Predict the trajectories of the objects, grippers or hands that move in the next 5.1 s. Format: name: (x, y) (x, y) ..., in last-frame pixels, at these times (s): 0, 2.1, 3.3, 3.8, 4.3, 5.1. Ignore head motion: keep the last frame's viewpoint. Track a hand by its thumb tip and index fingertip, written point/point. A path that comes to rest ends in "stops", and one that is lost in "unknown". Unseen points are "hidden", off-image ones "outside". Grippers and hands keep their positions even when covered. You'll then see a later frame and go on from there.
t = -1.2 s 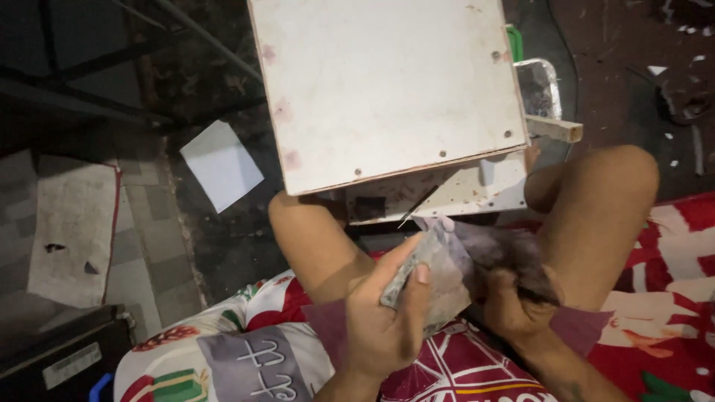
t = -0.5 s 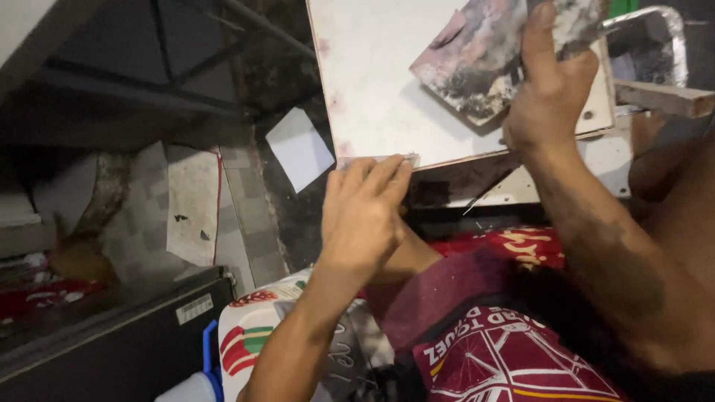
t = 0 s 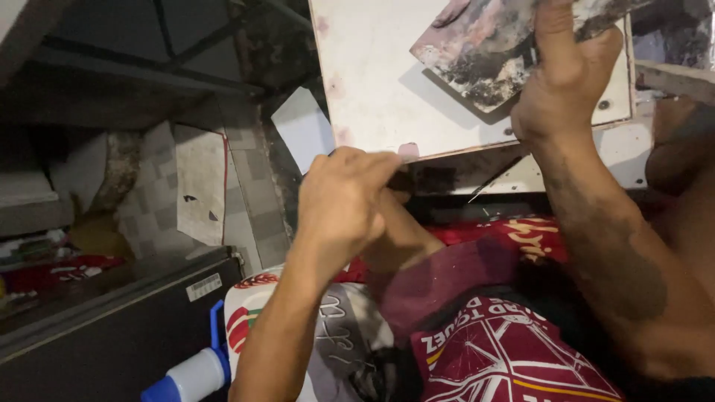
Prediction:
small translucent putty spreader: (374, 162) (333, 157) (382, 139) (403, 155) (298, 242) (340, 196)
stained putty mixing board: (503, 39) hidden (490, 34) (489, 57) (488, 82) outside
left hand: (367, 207)/(408, 156) (298, 207)/(344, 167) (359, 178)/(383, 150) (432, 223)/(421, 162) (306, 253)/(297, 223) (347, 244)/(384, 201)

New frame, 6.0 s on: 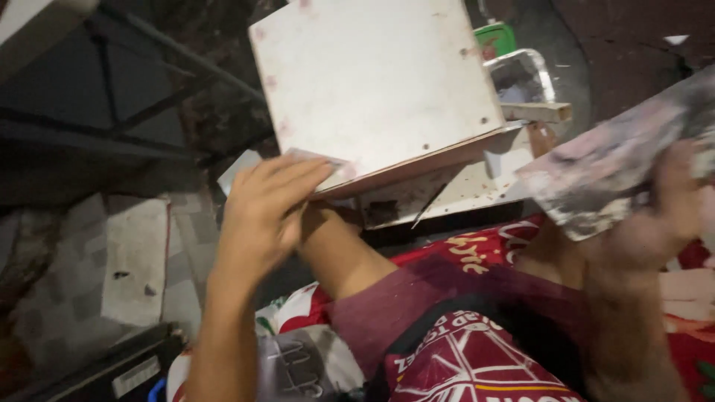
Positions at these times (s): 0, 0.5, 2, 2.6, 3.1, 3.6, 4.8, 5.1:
white wooden box: (374, 84) (374, 84) (374, 84) (374, 84) (374, 84) (374, 84) (335, 59) (350, 75)
small translucent putty spreader: (308, 165) (416, 247) (359, 244) (236, 212) (195, 176) (158, 144) outside outside
stained putty mixing board: (620, 162) (514, 194) hidden outside outside outside (514, 56) (524, 84)
left hand: (299, 203)/(330, 173) (399, 240)/(394, 214) (339, 281)/(329, 278) (256, 211)/(314, 210) unknown
right hand: (679, 149)/(646, 117) (537, 201)/(529, 168) unknown

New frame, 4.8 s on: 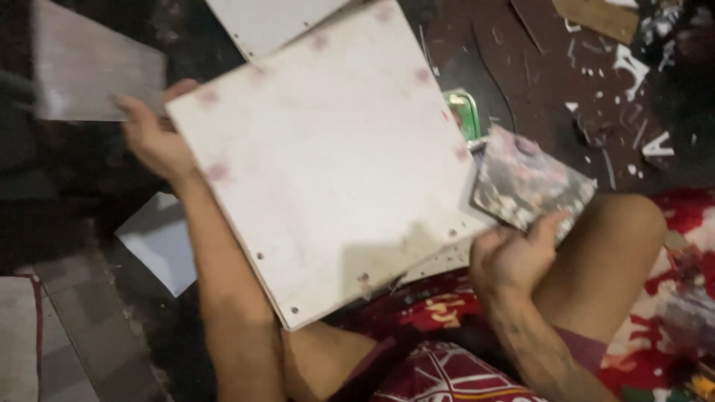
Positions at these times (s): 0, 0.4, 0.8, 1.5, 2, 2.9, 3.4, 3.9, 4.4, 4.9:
white wooden box: (333, 162) (354, 183) (369, 183) (388, 200) stops
small translucent putty spreader: (95, 69) (125, 65) (129, 94) outside outside outside outside outside (281, 333) (260, 299)
stained putty mixing board: (530, 184) (540, 213) (550, 216) outside (535, 286) (556, 392) (548, 348) outside (495, 223) (421, 178)
left hand: (119, 100)/(186, 87) (147, 93)/(198, 100) (160, 113)/(154, 101) outside outside outside outside outside (261, 377)/(294, 322) (284, 322)/(292, 287)
right hand: (561, 209)/(539, 179) (573, 237)/(543, 220) (582, 244)/(558, 212) outside (567, 319)/(564, 305) (571, 390)/(545, 342) (574, 363)/(560, 340) outside/(510, 398) (535, 207)/(493, 213) (452, 170)/(452, 172)

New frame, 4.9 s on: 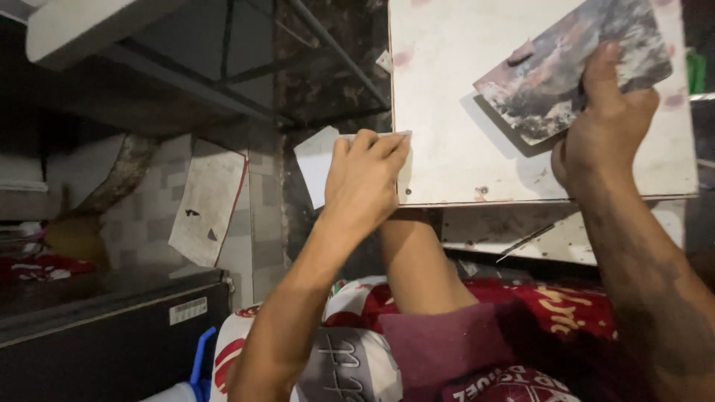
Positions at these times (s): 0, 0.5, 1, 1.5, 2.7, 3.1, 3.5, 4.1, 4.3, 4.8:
small translucent putty spreader: (378, 143) (385, 132) (390, 156) (375, 120) (490, 284) (445, 290) (500, 335) (420, 287) (373, 216) (385, 190)
stained putty mixing board: (572, 69) (565, 71) (566, 70) (566, 65) (661, 289) (654, 306) (631, 290) (572, 263) (658, 121) (573, 68)
left hand: (389, 172)/(405, 143) (362, 153)/(404, 127) (365, 171)/(410, 150) (358, 135)/(390, 116) (450, 325)/(511, 304) (441, 284)/(436, 278) (489, 323)/(492, 283) (403, 294)/(387, 247) (361, 231)/(380, 207) (392, 237)/(415, 190)
right hand: (613, 46)/(618, 75) (603, 49)/(607, 83) (604, 51)/(607, 80) (604, 47)/(607, 82) (713, 279)/(688, 259) (700, 297)/(678, 272) (657, 300)/(640, 367) (620, 287)/(612, 279) outside/(713, 105) (619, 33)/(592, 34)

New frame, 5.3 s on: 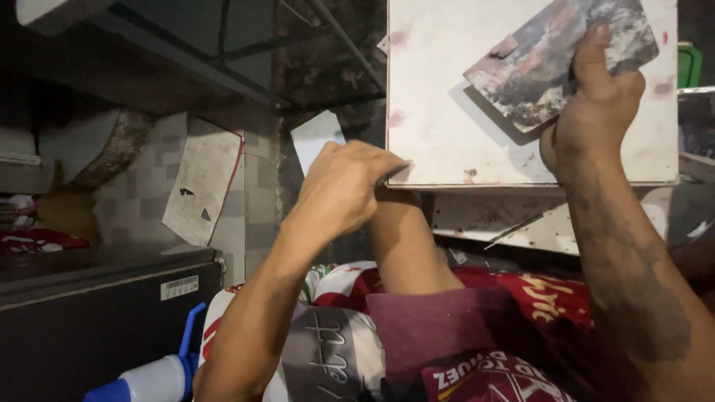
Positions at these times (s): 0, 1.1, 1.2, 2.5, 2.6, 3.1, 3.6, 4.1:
small translucent putty spreader: (389, 172) (386, 234) (488, 275) (423, 279) (454, 294) (513, 302) (448, 190) (448, 189)
stained putty mixing board: (561, 58) (592, 157) (584, 279) (636, 272) (633, 269) (598, 308) outside (586, 55)
left hand: (357, 187)/(403, 163) (387, 279)/(388, 257) (473, 314)/(484, 290) (408, 268)/(405, 258) (440, 285)/(442, 253) (498, 293)/(504, 266) (423, 233)/(466, 187) (454, 235)/(485, 195)
right hand: (604, 29)/(600, 73) (641, 137)/(621, 125) (626, 263)/(613, 226) (676, 287)/(680, 262) (659, 288)/(626, 288) (599, 324)/(596, 334) outside (644, 38)/(619, 82)

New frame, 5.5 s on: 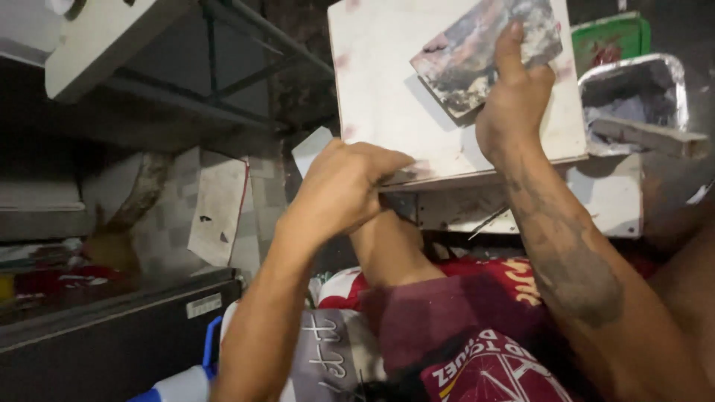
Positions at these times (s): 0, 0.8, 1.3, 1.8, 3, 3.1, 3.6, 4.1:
small translucent putty spreader: (397, 171) (376, 154) (392, 167) (367, 171) (313, 175) (258, 236) (456, 283) (441, 266)
stained putty mixing board: (487, 54) (480, 58) (486, 49) (479, 55) (466, 63) (474, 64) (531, 284) (632, 261)
left hand: (371, 190)/(415, 166) (383, 181)/(395, 185) (379, 170)/(410, 164) (368, 201)/(396, 187) (302, 225)/(319, 191) (256, 266)/(265, 238) (443, 310)/(450, 297) (427, 287)/(455, 272)
right hand: (518, 25)/(526, 53) (510, 24)/(525, 60) (516, 23)/(519, 39) (515, 24)/(529, 81) (495, 28)/(505, 42) (500, 30)/(491, 38) (545, 274)/(551, 229) (666, 272)/(666, 222)

